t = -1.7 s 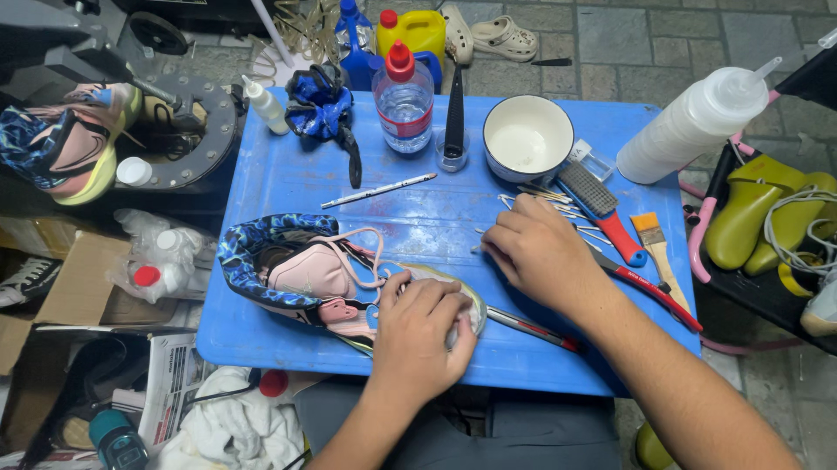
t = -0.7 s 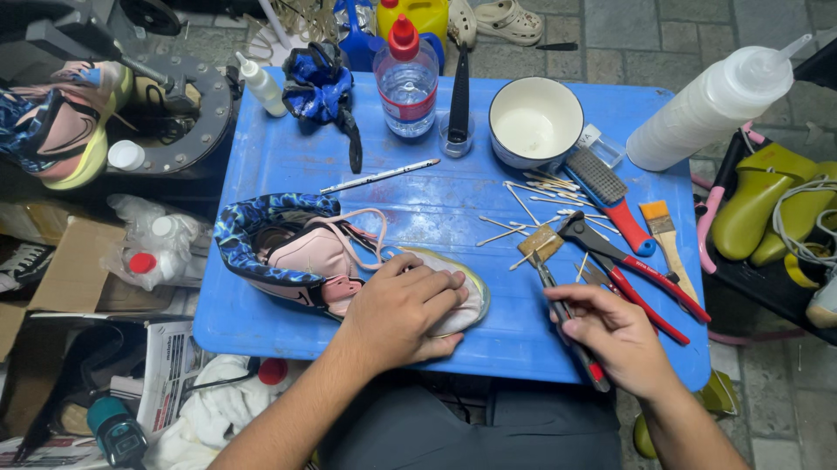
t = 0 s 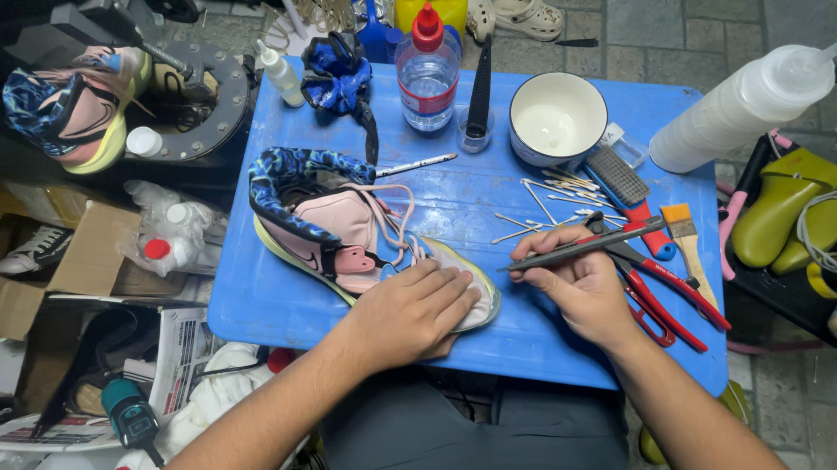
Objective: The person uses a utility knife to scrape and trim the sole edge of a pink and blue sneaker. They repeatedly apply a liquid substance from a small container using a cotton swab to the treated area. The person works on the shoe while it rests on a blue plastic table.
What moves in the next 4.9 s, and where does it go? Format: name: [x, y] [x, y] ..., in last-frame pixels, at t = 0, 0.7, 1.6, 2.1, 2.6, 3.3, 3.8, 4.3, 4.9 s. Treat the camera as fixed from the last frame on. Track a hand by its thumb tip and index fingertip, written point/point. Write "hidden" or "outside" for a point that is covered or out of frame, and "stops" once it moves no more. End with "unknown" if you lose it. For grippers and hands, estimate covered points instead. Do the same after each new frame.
red and gray utility knife: [585, 244] [542, 225] [540, 218] [547, 222] [552, 223] [553, 226] [546, 216] [535, 211] [522, 210]
right hand: [533, 276]/[543, 250] [500, 258]/[509, 239] [498, 245]/[507, 233] [502, 249]/[514, 234] [505, 249]/[516, 236] [504, 252]/[516, 242] [501, 246]/[512, 234] [494, 245]/[503, 212] [529, 185]/[513, 219]

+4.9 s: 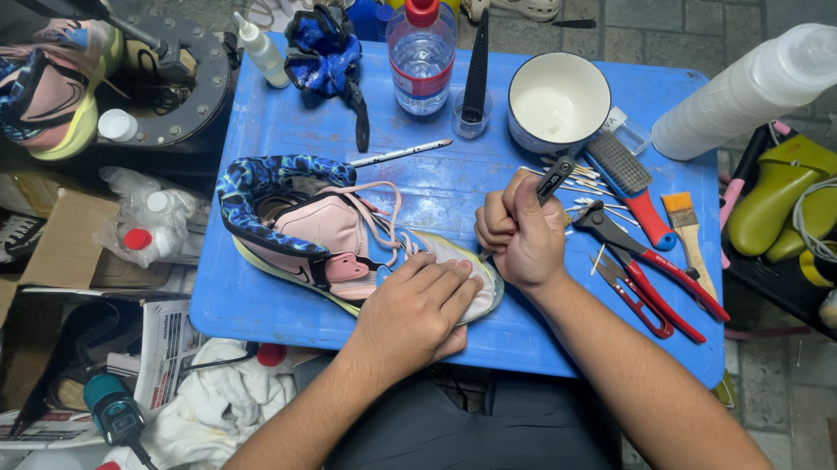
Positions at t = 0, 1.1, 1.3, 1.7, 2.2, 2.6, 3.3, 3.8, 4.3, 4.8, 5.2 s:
red and gray utility knife: [530, 208] [545, 215] [549, 212] [550, 214] [548, 214] [551, 214] [553, 218] [558, 229] [558, 230] [561, 237] [567, 242]
right hand: [537, 181]/[518, 215] [553, 179]/[541, 225] [561, 172]/[545, 222] [562, 173]/[548, 223] [555, 177]/[540, 223] [560, 177]/[547, 228] [567, 177]/[554, 233] [567, 189]/[555, 240] [562, 193]/[552, 242] [567, 197]/[553, 246] [573, 200]/[557, 251]

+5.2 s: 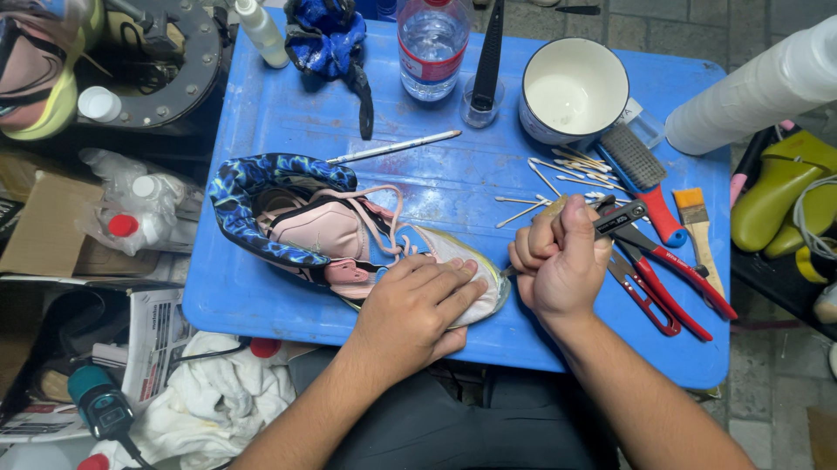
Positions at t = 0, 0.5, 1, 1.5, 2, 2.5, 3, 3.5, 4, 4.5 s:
red and gray utility knife: [575, 239] [577, 240] [561, 225] [547, 220] [548, 207] [541, 200] [541, 199] [546, 208] [593, 249] [589, 251]
left hand: [460, 335]/[483, 283] [459, 337]/[483, 283] [460, 340]/[484, 287] [469, 330]/[487, 280] [474, 323]/[490, 272] [471, 322]/[487, 271] [472, 324]/[485, 274] [468, 325]/[484, 272] [463, 304]/[393, 257] [471, 304]/[308, 262]
right hand: [584, 196]/[565, 248] [584, 204]/[563, 244] [552, 201]/[552, 227] [534, 193]/[531, 204] [563, 183]/[536, 196] [558, 170]/[530, 184] [556, 173]/[532, 191] [530, 207]/[532, 193] [629, 236]/[613, 230] [609, 245]/[618, 240]

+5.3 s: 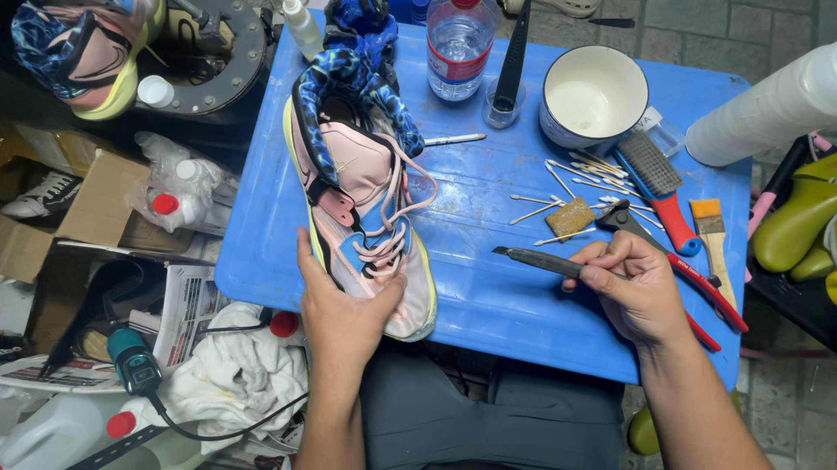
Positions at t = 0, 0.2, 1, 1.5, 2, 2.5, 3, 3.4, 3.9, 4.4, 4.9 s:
pink and blue sneaker: [362, 196] [349, 187] [386, 144] [394, 140] [388, 142] [389, 145] [397, 145] [400, 144] [390, 149] stops
red and gray utility knife: [566, 268] [580, 273] [517, 262] [523, 256] [518, 267] [521, 261] [520, 266] [519, 268] [519, 279] [520, 268] [520, 271]
left hand: [399, 281]/[300, 232] [389, 268]/[312, 230] [419, 232]/[330, 204] [421, 236]/[357, 187] [410, 243]/[394, 199] [413, 246]/[404, 213] [421, 249]/[413, 221] [423, 249]/[413, 221] [418, 245]/[403, 214] stops
right hand: [590, 273]/[606, 268] [587, 272]/[605, 267] [520, 278]/[488, 253] [493, 277]/[465, 245] [464, 279]/[468, 262] [469, 267]/[470, 252] [471, 273]/[465, 257] [469, 269]/[470, 261] [467, 282]/[465, 272] [467, 270]/[477, 269] [466, 275]/[473, 270]

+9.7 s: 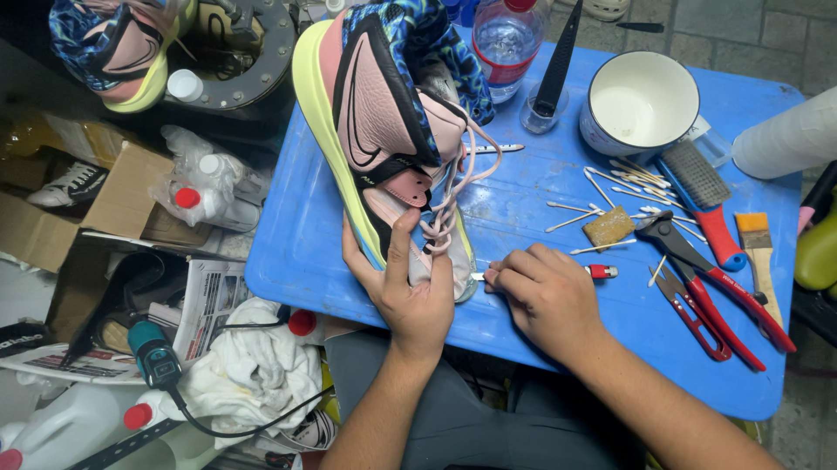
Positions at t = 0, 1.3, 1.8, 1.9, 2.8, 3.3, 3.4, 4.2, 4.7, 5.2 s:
pink and blue sneaker: [400, 145] [391, 149] [391, 151] [389, 149] [390, 149] [389, 149] [391, 148] [390, 148] [387, 153] [382, 153]
left hand: [437, 248]/[414, 212] [432, 247]/[407, 208] [435, 248]/[405, 210] [432, 247]/[402, 207] [434, 246]/[402, 208] [435, 245]/[402, 208] [435, 246]/[404, 207] [434, 246]/[403, 209] [434, 248]/[398, 209] [432, 243]/[396, 207]
right hand: [491, 286]/[496, 283] [496, 283]/[497, 279] [493, 274]/[493, 269] [492, 281]/[494, 277] [494, 277]/[492, 271] [492, 284]/[498, 280] [494, 275]/[495, 270] [488, 268]/[493, 264] [489, 269]/[507, 269] [485, 264]/[499, 262]

